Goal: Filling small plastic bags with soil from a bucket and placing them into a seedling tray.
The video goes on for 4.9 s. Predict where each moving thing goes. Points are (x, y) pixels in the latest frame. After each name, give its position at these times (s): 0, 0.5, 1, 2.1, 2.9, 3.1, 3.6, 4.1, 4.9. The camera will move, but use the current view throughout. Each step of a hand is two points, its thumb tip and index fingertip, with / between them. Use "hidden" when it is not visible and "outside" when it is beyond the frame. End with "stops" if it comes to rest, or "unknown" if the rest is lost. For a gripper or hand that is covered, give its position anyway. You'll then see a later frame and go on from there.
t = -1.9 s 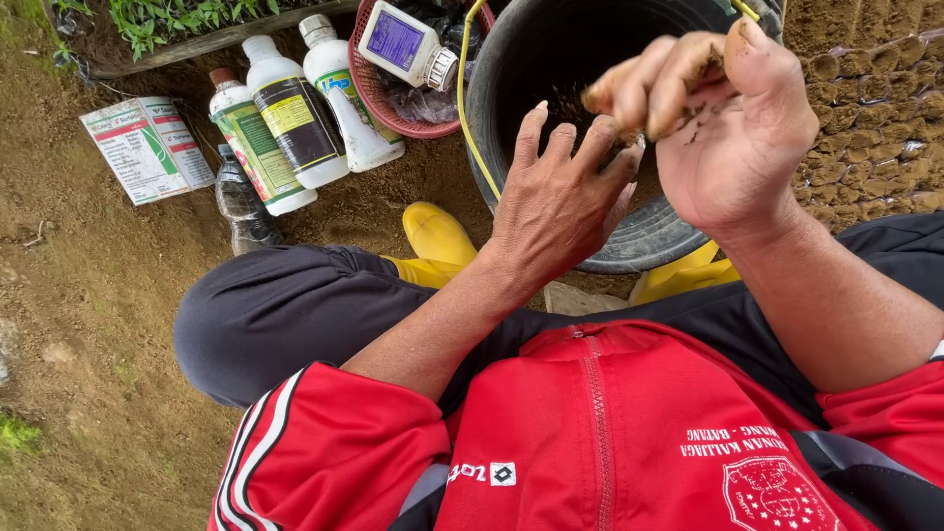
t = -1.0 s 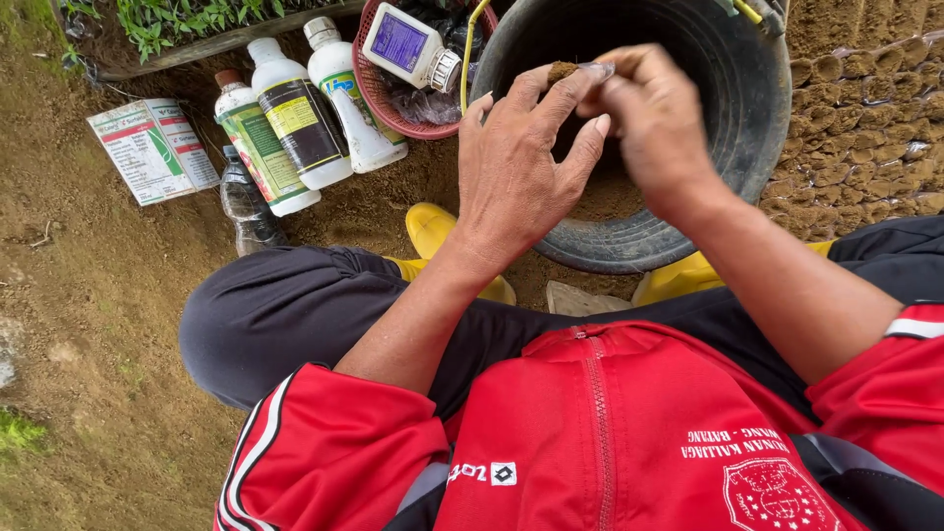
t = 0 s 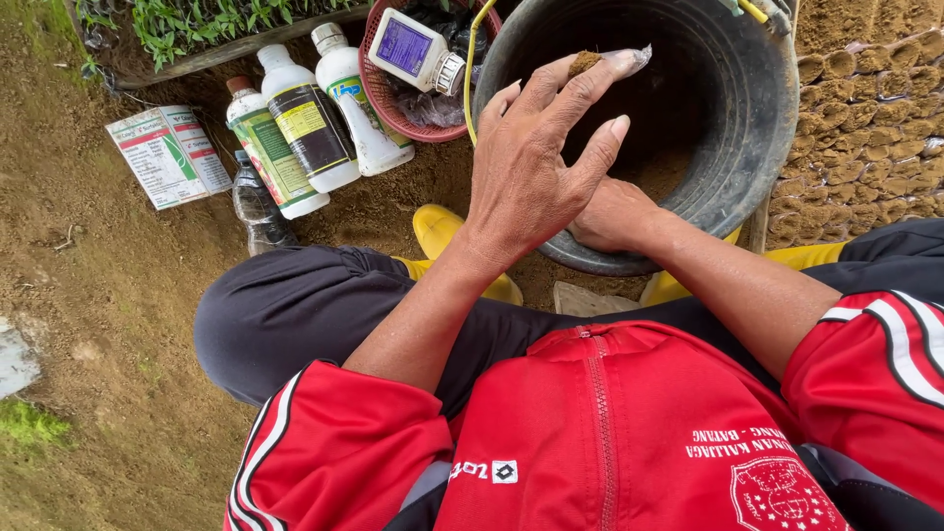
small clear plastic soil bag: (627, 62) (623, 65) (595, 58) hidden hidden hidden (614, 120) (609, 124) (605, 126)
left hand: (619, 125)/(628, 58) (620, 129)/(626, 61) (597, 116)/(603, 51) (609, 171)/(641, 125) (616, 174)/(642, 128) (616, 168)/(641, 135) (601, 146)/(627, 99) (601, 146)/(610, 119) (603, 150)/(618, 114)
right hand: (564, 209)/(557, 192) (563, 200)/(566, 202) (557, 134)/(597, 169) (702, 8)/(684, 57) (717, 27)/(732, 95) (699, 39)/(701, 111) (673, 52)/(608, 112) (634, 89)/(594, 105) (615, 98)/(591, 111)

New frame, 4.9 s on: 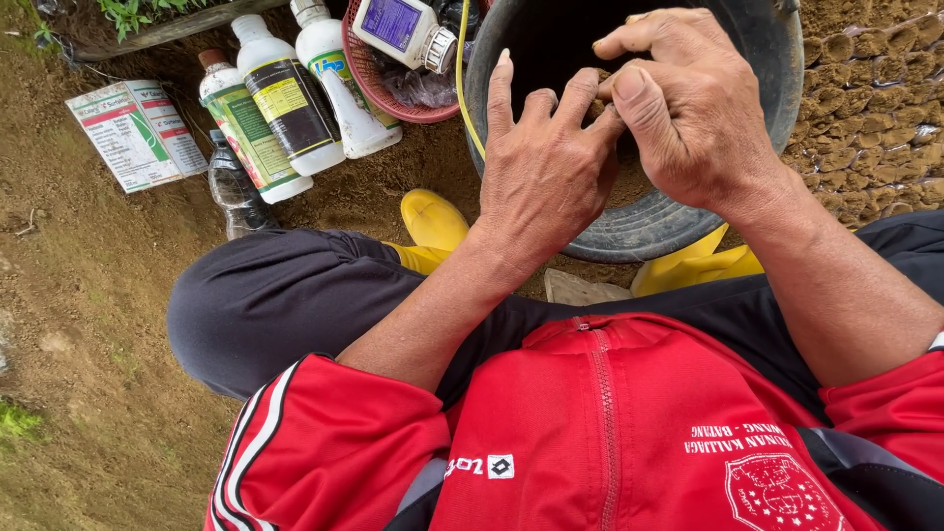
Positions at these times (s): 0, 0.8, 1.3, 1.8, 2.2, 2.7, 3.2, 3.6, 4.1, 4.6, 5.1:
small clear plastic soil bag: (609, 108) (628, 71) (637, 57) (655, 58) (658, 70) (646, 91) (648, 83) (654, 63) (664, 58) (641, 52) (640, 69)
left hand: (606, 134)/(624, 94) (613, 121)/(635, 64) (663, 92)/(660, 46) (681, 81)/(688, 38) (642, 67)/outside (649, 94)/(636, 44) (651, 76)/(638, 41) (583, 38)/(621, 62) (635, 88)/(651, 56) (610, 42)/(629, 51) (618, 42)/(629, 82)
right hand: (626, 76)/(596, 91) (652, 29)/(641, 10) (660, 15)/(597, 31) (671, 3)/(609, 37) outside/(624, 27) (671, 20)/(596, 65) (681, 12)/(604, 43) (707, 5)/(625, 22) outside/(635, 2) (646, 50)/(624, 14) (656, 59)/(622, 18)

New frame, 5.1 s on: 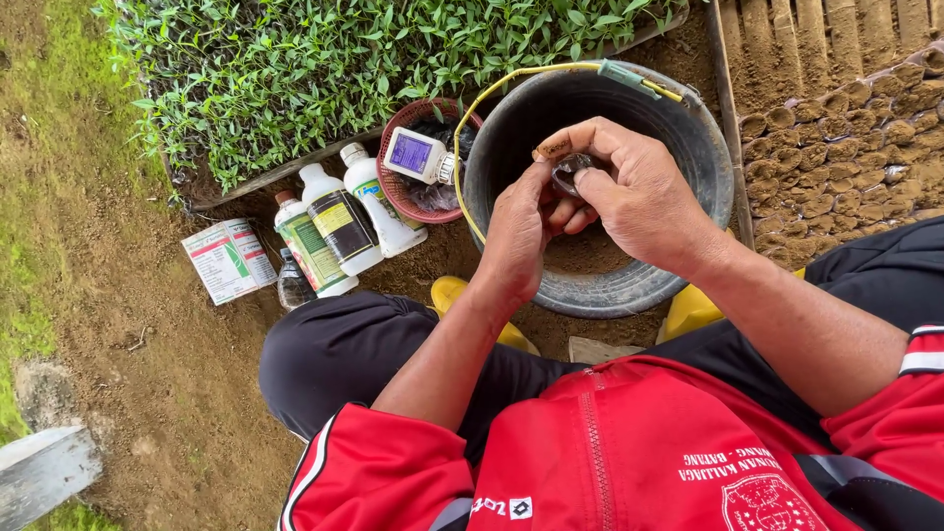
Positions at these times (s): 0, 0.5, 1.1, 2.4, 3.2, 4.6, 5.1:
small clear plastic soil bag: (571, 174) (570, 177) (559, 182) (548, 182) (532, 177) (572, 151) (596, 129)
left hand: (555, 158)/(571, 182) (559, 152)/(577, 171) (550, 152)/(572, 164) (545, 152)/(562, 171) (523, 138)/(561, 167) (551, 107)/(600, 145) (584, 72)/(607, 109)
right hand: (575, 167)/(545, 147) (579, 169)/(558, 134) (576, 163)/(574, 166) (583, 153)/(578, 156) (552, 270)/(551, 234) outside/(661, 36) outside/(659, 50)

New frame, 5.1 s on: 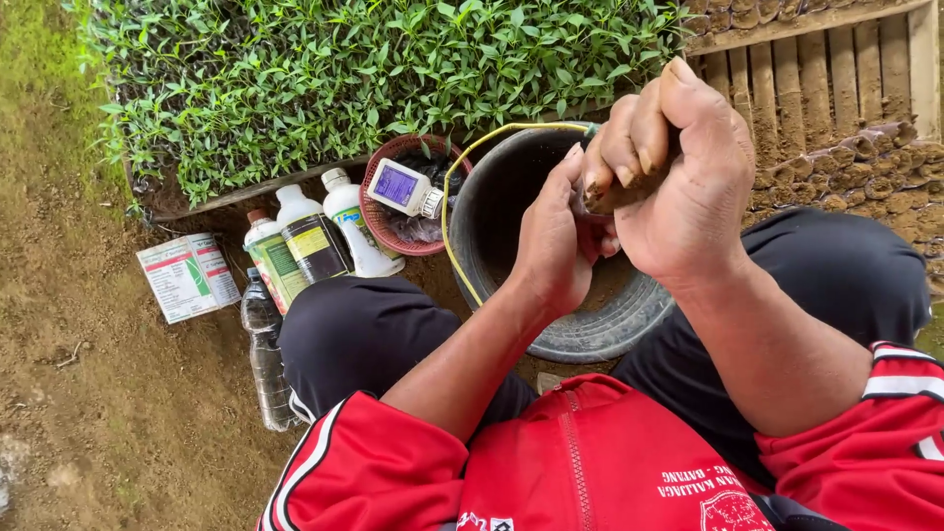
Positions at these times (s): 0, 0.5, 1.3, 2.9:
small clear plastic soil bag: (590, 202) (597, 199) (524, 174) (554, 222)
left hand: (582, 151)/(601, 186) (584, 151)/(614, 164) (512, 128)/(532, 135) (522, 172)/(535, 138)
right hand: (672, 70)/(663, 162) (707, 77)/(630, 159) (542, 218)/(527, 143) (560, 233)/(547, 195)

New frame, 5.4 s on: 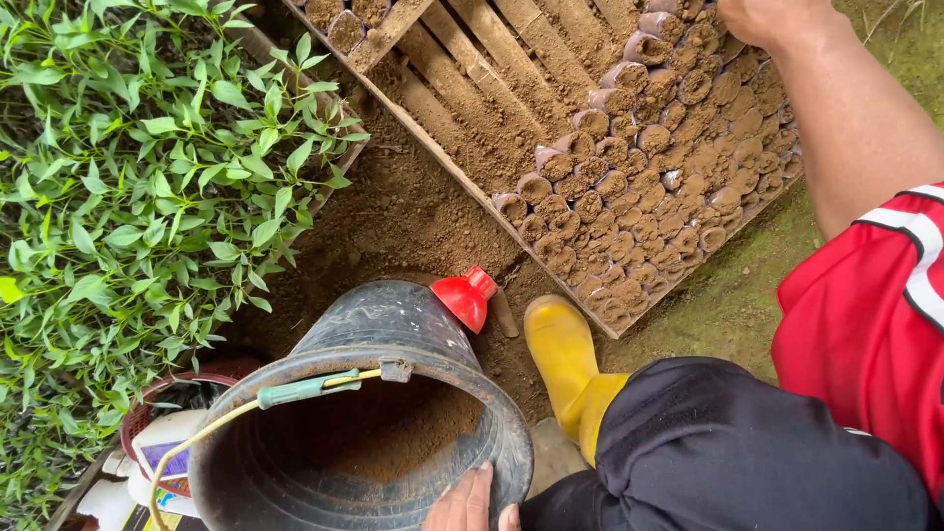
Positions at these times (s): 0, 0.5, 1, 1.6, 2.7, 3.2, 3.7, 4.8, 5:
left hand: (510, 501)/(487, 462) (514, 503)/(487, 463) (518, 515)/(494, 474) outside/(496, 503) unknown

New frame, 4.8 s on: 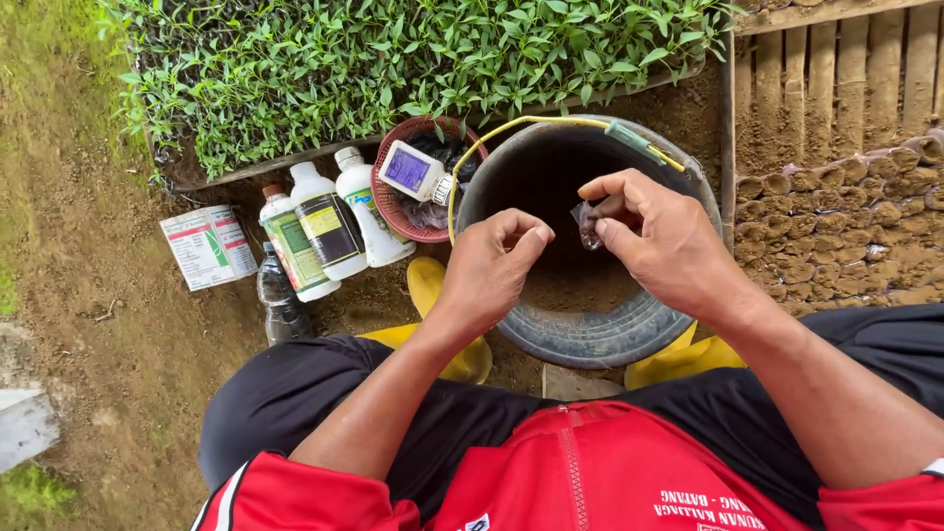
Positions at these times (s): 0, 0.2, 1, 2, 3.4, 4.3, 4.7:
small clear plastic soil bag: (588, 224) (566, 233) (566, 214) (565, 221) (556, 219) (552, 232) (576, 214)
left hand: (543, 232)/(553, 237) (567, 248)/(564, 250) (541, 223)/(547, 224) (559, 243)/(552, 215) (545, 222)/(554, 214) (540, 225)/(560, 228) (547, 232)/(572, 212)
right hand: (601, 226)/(580, 194) (584, 238)/(568, 198) (602, 204)/(589, 178) (588, 200)/(578, 217) (580, 211)/(585, 225) (571, 229)/(585, 239) (596, 197)/(602, 212)

